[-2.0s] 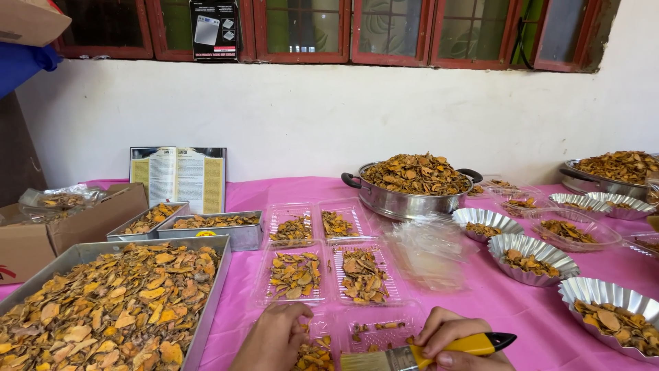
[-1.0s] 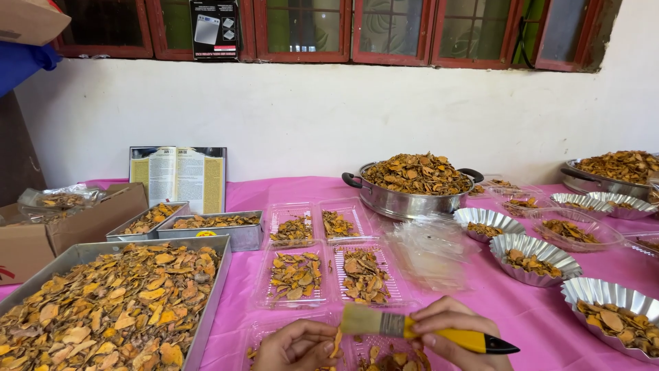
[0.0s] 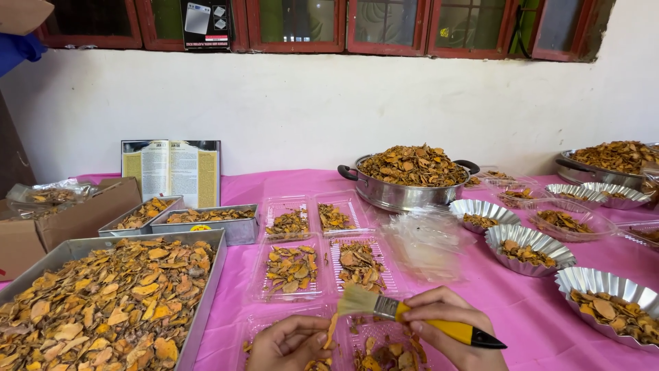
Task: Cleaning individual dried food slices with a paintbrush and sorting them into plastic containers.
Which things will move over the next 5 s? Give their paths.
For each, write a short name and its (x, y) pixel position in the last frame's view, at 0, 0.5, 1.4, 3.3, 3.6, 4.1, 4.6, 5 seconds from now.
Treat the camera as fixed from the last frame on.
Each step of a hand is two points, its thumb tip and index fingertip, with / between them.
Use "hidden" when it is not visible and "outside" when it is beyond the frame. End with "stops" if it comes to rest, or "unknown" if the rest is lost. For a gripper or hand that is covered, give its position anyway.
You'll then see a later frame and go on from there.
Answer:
yellow-handled paintbrush: (416, 315) (415, 346) (418, 346) (416, 316) (408, 281) (401, 288) (412, 259) (420, 278)
dried orange slice: (331, 331) (335, 326) (337, 346) hidden hidden hidden hidden hidden
dried orange slice: hidden hidden hidden hidden (333, 309) (337, 308) (341, 281) (344, 301)
left hand: (326, 338)/(329, 326) (327, 348)/(329, 332) (335, 346)/(335, 333) outside (330, 316)/(333, 313) (340, 318)/(338, 310) (340, 298)/(344, 281) (343, 314)/(345, 290)
right hand: (410, 328)/(402, 319) (418, 356)/(412, 349) (425, 352)/(418, 346) (420, 320)/(407, 312) (414, 283)/(400, 277) (412, 289)/(400, 283) (427, 266)/(413, 257) (438, 280)/(419, 277)

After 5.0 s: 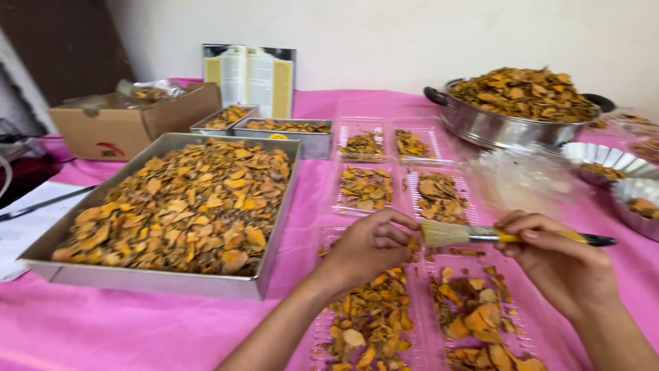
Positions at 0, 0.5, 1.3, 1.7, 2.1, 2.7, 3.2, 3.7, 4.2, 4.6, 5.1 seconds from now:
yellow-handled paintbrush: (510, 236) (513, 251) (497, 263) (502, 260) (502, 277) (509, 282) (586, 248) (541, 261) (478, 273) (479, 263) (482, 266)
dried orange slice: (415, 242) (418, 245) (408, 258) (407, 250) (408, 254) (410, 249) hidden hidden hidden hidden hidden
left hand: (413, 254)/(418, 232) (414, 251)/(421, 230) (404, 260)/(409, 244) (401, 257)/(403, 242) (405, 260)/(407, 250) (407, 260)/(410, 250) (446, 232)/(447, 240) (366, 297)/(367, 283) (374, 270)/(375, 274) (385, 269)/(385, 266) (386, 271)/(387, 267)
right hand: (532, 242)/(511, 234) (537, 257)/(512, 241) (519, 267)/(499, 255) (522, 270)/(506, 254) (517, 283)/(497, 277) (528, 286)/(512, 283) (609, 255)/(600, 239) (567, 262)/(544, 253) (489, 277)/(471, 267) (486, 287)/(470, 280) (491, 292)/(474, 278)

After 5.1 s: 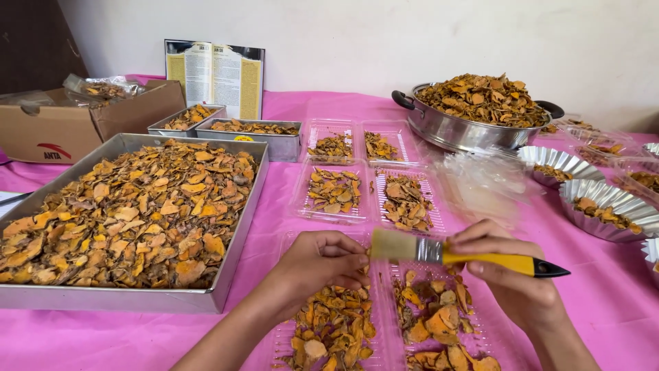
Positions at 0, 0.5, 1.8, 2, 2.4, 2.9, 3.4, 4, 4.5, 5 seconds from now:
yellow-handled paintbrush: (461, 255) (465, 263) (467, 241) (470, 290) (482, 276) (466, 270) (451, 257) (451, 255) (453, 248) (458, 250)
dried orange slice: (368, 260) (370, 264) (378, 252) (400, 246) hidden hidden hidden hidden hidden hidden
dried orange slice: hidden hidden hidden hidden hidden (346, 283) (367, 265) (365, 257) (365, 253) (374, 252)
left hand: (367, 263)/(368, 259) (369, 265)/(373, 258) (374, 260)/(373, 251) (394, 254)/(398, 249) (355, 275)/(356, 288) (331, 287)/(337, 281) (371, 274)/(366, 267) (368, 266)/(364, 260) (362, 267)/(362, 260) (368, 269)/(373, 261)
right hand: (471, 280)/(453, 268) (479, 279)/(457, 272) (514, 226)/(472, 238) (531, 238)/(478, 274) (545, 227)/(489, 262) (518, 223)/(469, 257) (496, 233)/(458, 246) (485, 243)/(449, 256) (490, 237)/(455, 252) (500, 232)/(464, 244)

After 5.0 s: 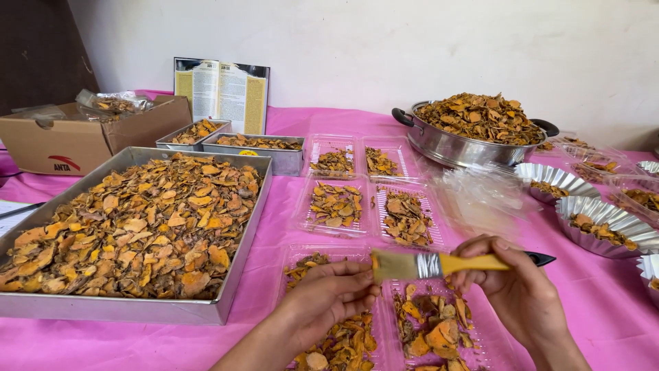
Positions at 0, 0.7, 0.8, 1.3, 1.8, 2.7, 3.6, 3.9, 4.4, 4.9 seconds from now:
yellow-handled paintbrush: (457, 264) (458, 262) (454, 275) (451, 271) (447, 278) (445, 278) (461, 280) (471, 252) (439, 232) (434, 231)
dried orange slice: (375, 265) (375, 270) (370, 275) (367, 270) (364, 276) (358, 275) (372, 276) (371, 264) (369, 246) (367, 229)
left hand: (370, 281)/(374, 274) (370, 285)/(373, 277) (368, 287)/(370, 280) (364, 278)/(371, 272) (363, 283)/(375, 284) (353, 276)/(372, 284) (377, 267)/(382, 279) (400, 236)/(395, 257) (392, 233)/(393, 245) (365, 239)/(370, 234)
right hand: (497, 246)/(463, 258) (499, 251)/(462, 257) (494, 255)/(458, 262) (488, 257)/(453, 264) (482, 259)/(449, 270) (479, 260)/(445, 270) (498, 255)/(459, 271) (504, 220)/(472, 241) (459, 205)/(443, 218) (463, 206)/(440, 217)

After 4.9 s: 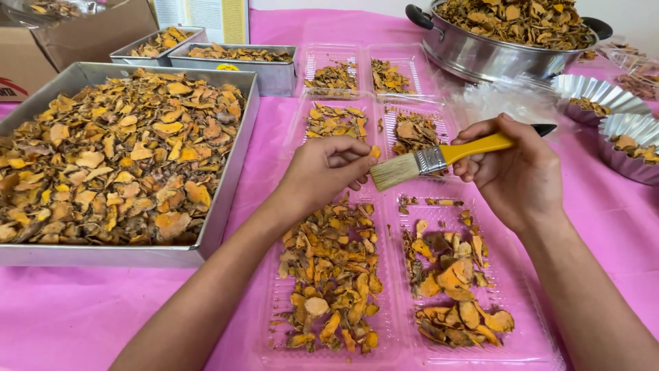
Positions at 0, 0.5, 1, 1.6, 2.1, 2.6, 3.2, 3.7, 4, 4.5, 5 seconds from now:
yellow-handled paintbrush: (457, 153) (461, 153) (467, 157) (479, 151) (483, 156) (497, 158) (534, 132) (508, 150) (503, 151) (500, 155) (470, 175)
dried orange slice: (374, 153) (375, 167) (373, 178) (372, 174) (386, 174) (375, 161) hidden hidden hidden hidden hidden
left hand: (370, 164)/(376, 159) (366, 173)/(381, 174) (367, 181)/(370, 162) (365, 183)/(379, 159) (380, 184)/(388, 157) (376, 175)/(380, 153) (434, 185)/(445, 151) (340, 229)/(343, 213) (332, 202)/(334, 210) (329, 205)/(329, 210) (362, 203)/(364, 204)
right hand: (499, 120)/(466, 136) (504, 126)/(481, 136) (514, 134)/(483, 142) (525, 137)/(494, 140) (528, 141)/(497, 147) (555, 142)/(521, 146) (592, 122)/(566, 126) (557, 131)/(526, 139) (551, 133)/(520, 142) (549, 134)/(519, 144) (514, 150)/(483, 162)

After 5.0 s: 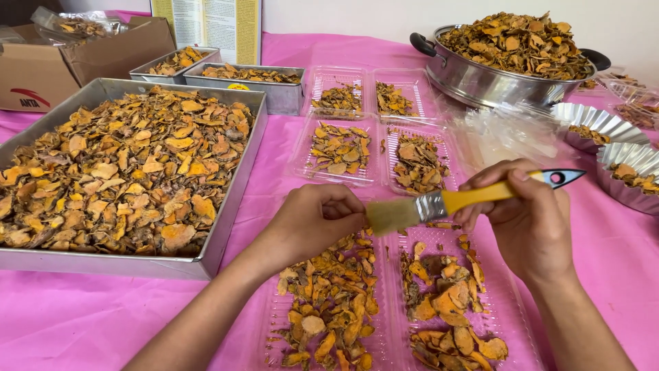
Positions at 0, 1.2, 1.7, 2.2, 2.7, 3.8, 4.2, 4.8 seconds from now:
yellow-handled paintbrush: (467, 198) (485, 196) (488, 196) (543, 198) (516, 194) (486, 207) (481, 221) (487, 214)
dried orange slice: (368, 217) (386, 207) (385, 208) hidden hidden hidden hidden hidden
dried orange slice: hidden hidden hidden hidden hidden (376, 233) (366, 229) (375, 217)
left hand: (363, 221)/(365, 222) (378, 209)/(384, 211) (376, 212)/(378, 214) (417, 217)/(428, 216) (319, 275)/(310, 272) (370, 228)/(366, 242) (365, 220)/(369, 236) (370, 212)/(370, 226)
right hand: (509, 175)/(479, 186) (536, 174)/(499, 182) (537, 179)/(501, 191) (602, 172)/(563, 183) (570, 171)/(532, 182) (533, 184)/(500, 192) (529, 195)/(496, 206) (543, 188)/(512, 198)

